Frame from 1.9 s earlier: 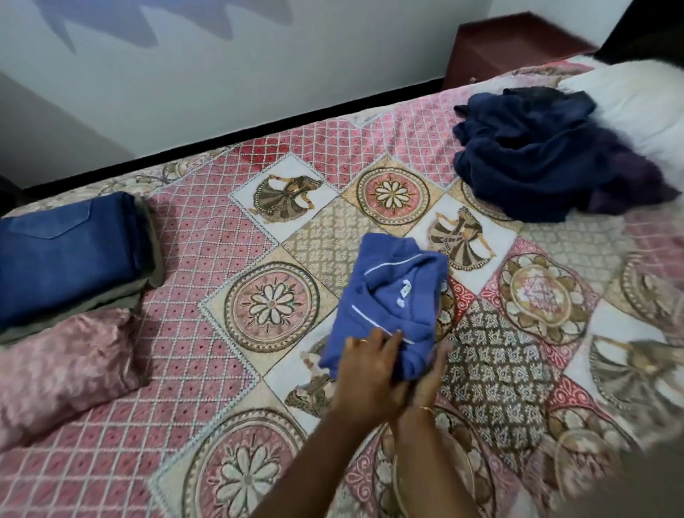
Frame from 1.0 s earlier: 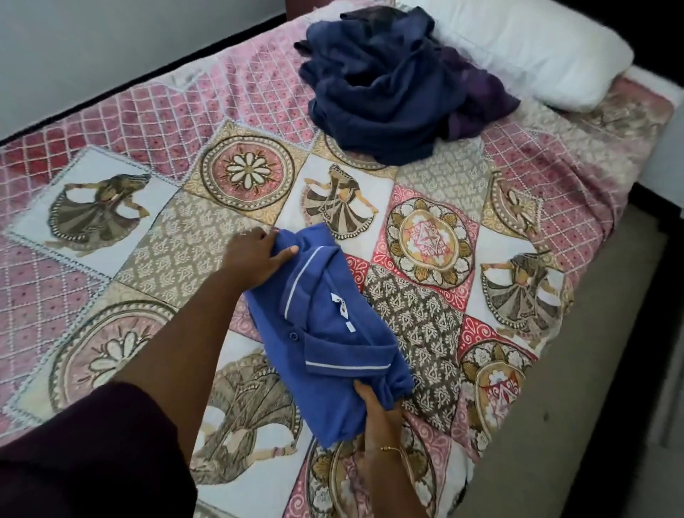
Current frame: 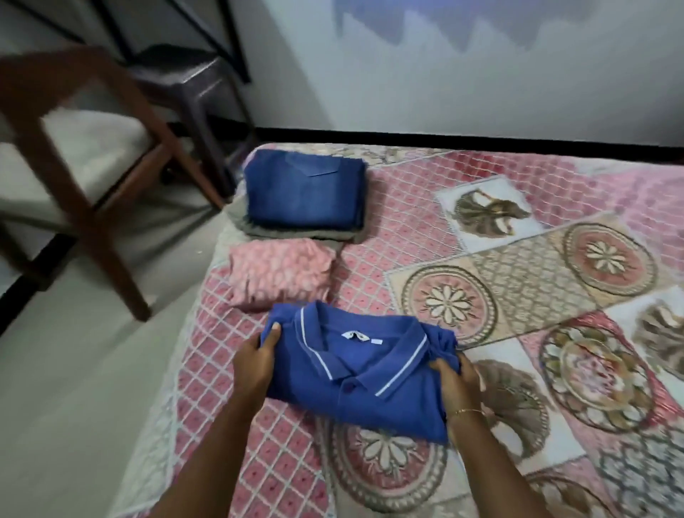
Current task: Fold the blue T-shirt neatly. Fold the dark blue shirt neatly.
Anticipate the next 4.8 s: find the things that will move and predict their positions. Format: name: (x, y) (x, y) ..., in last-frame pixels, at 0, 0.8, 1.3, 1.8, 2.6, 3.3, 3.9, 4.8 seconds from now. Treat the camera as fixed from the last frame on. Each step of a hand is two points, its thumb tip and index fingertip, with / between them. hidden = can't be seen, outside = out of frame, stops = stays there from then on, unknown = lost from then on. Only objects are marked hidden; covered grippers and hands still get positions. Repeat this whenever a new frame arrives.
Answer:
blue polo T-shirt with white collar trim: (359, 368) (275, 372) (274, 372) (260, 364) stops
left hand: (277, 327)/(278, 350) (192, 358)/(198, 359) (210, 350)/(179, 342) (458, 278)/(424, 246) unknown
right hand: (435, 359)/(438, 348) (341, 356)/(343, 354) (345, 342)/(347, 351) (496, 311)/(485, 301) unknown

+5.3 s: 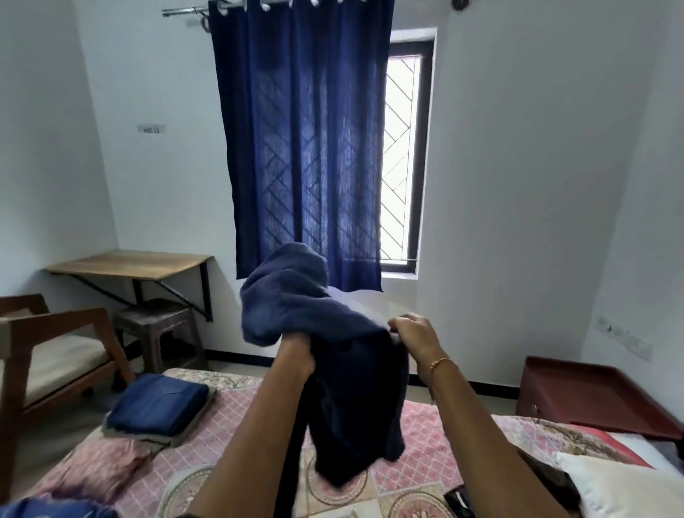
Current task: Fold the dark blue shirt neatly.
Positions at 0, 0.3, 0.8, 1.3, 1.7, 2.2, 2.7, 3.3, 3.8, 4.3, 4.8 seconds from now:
dark blue button-up shirt: (342, 363) (303, 410) (319, 393) (327, 405) (314, 404) (301, 407) (288, 439) (232, 493) (91, 482) (75, 457) (153, 514)
right hand: (387, 314)/(378, 315) (314, 300)/(310, 293) (369, 280)/(356, 276) (321, 275)/(327, 278) (353, 256)/(342, 281) (329, 315)/(326, 302) (305, 362)/(320, 345) (289, 360)/(289, 365) (150, 395)/(145, 382) (165, 283)/(153, 311) (237, 388)/(239, 385)

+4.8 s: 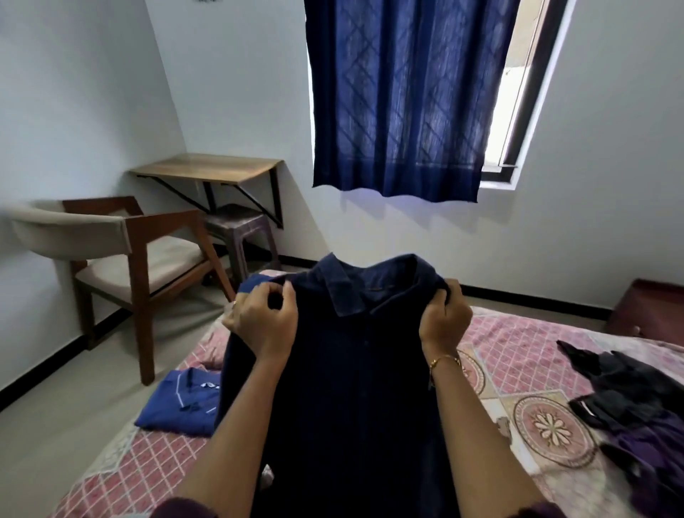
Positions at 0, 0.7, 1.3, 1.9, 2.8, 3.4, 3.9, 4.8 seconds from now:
dark blue button-up shirt: (353, 401) (375, 362) (388, 375) (381, 405) (369, 422) (363, 430) (369, 445) (347, 405)
left hand: (288, 287)/(287, 298) (335, 298)/(341, 300) (355, 316)/(358, 304) (330, 419)/(324, 408) (313, 503)/(276, 499) (293, 499)/(258, 467) (305, 479)/(304, 491) (376, 411)/(392, 399)
right hand: (444, 296)/(434, 292) (431, 318)/(431, 321) (442, 325)/(441, 326) (430, 445)/(438, 440) outside outside/(426, 507) outside (418, 394)/(400, 412)

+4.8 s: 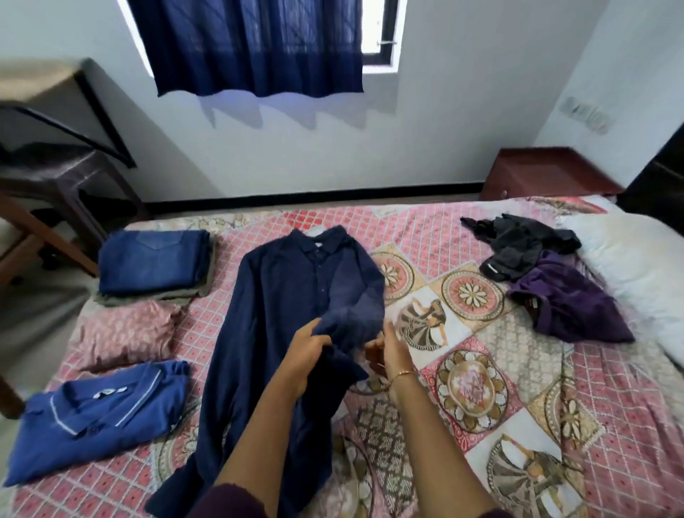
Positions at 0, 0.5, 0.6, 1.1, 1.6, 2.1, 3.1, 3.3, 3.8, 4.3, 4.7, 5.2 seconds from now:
dark blue button-up shirt: (297, 352) (290, 237) (272, 205) (252, 140) (275, 131) (298, 137) (272, 121) (283, 127) (246, 89) (194, 77) (229, 112) (223, 109)
left hand: (332, 346)/(345, 326) (244, 129)/(261, 161) (227, 95)/(252, 129) outside outside outside outside outside outside outside outside outside
right hand: (371, 311)/(356, 336) (280, 175)/(262, 146) (260, 124)/(241, 113) (299, 114)/(324, 83) (367, 12)/(359, 18) outside outside outside (285, 97)/(300, 77) (271, 78)/(271, 78) outside outside

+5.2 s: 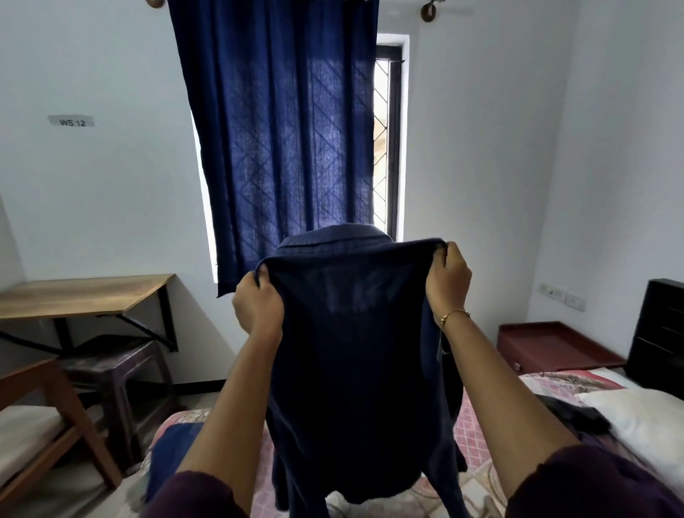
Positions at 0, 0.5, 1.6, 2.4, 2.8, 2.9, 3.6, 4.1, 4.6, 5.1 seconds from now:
dark blue button-up shirt: (358, 368) outside (387, 502) outside outside outside outside outside outside outside
left hand: (257, 265)/(273, 285) (340, 226)/(361, 294) (316, 405)/(312, 411) (315, 462)/(308, 473) (331, 470)/(322, 461) (360, 483)/(354, 476) outside outside outside outside
right hand: (446, 245)/(432, 256) (569, 213)/(570, 245) (439, 410)/(442, 418) (414, 465)/(420, 465) (425, 481)/(431, 468) (438, 498)/(449, 488) outside outside outside outside

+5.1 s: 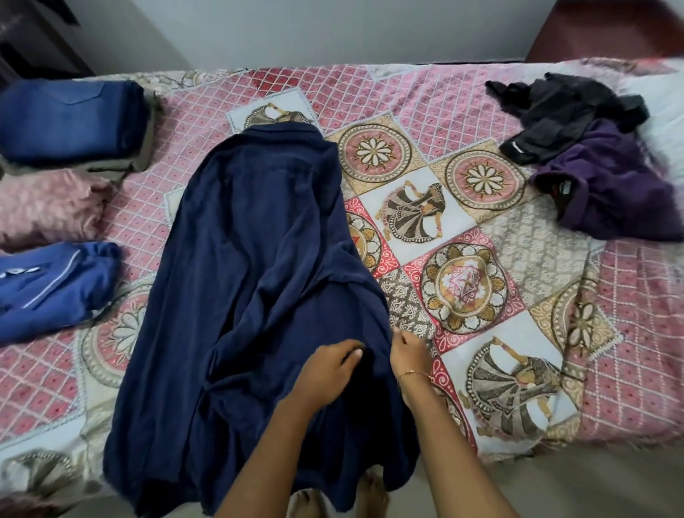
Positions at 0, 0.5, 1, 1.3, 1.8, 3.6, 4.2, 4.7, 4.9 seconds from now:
dark blue button-up shirt: (273, 320) (273, 307) (272, 253) (270, 238) (294, 185) (310, 259) (302, 249) (285, 213) (290, 206)
left hand: (358, 347)/(361, 338) (303, 240)/(305, 238) (218, 185)/(185, 183) (227, 153)/(232, 153) (236, 69)/(201, 58) (406, 355)/(391, 380) (217, 306)/(185, 301) (230, 227)/(234, 227) (344, 246)/(354, 244)
right hand: (396, 329)/(389, 349) (351, 250)/(349, 249) (308, 179)/(329, 175) (302, 151)/(311, 131) (349, 71)/(368, 67) (491, 335)/(499, 320) (304, 303)/(299, 288) (319, 230)/(319, 241) unknown

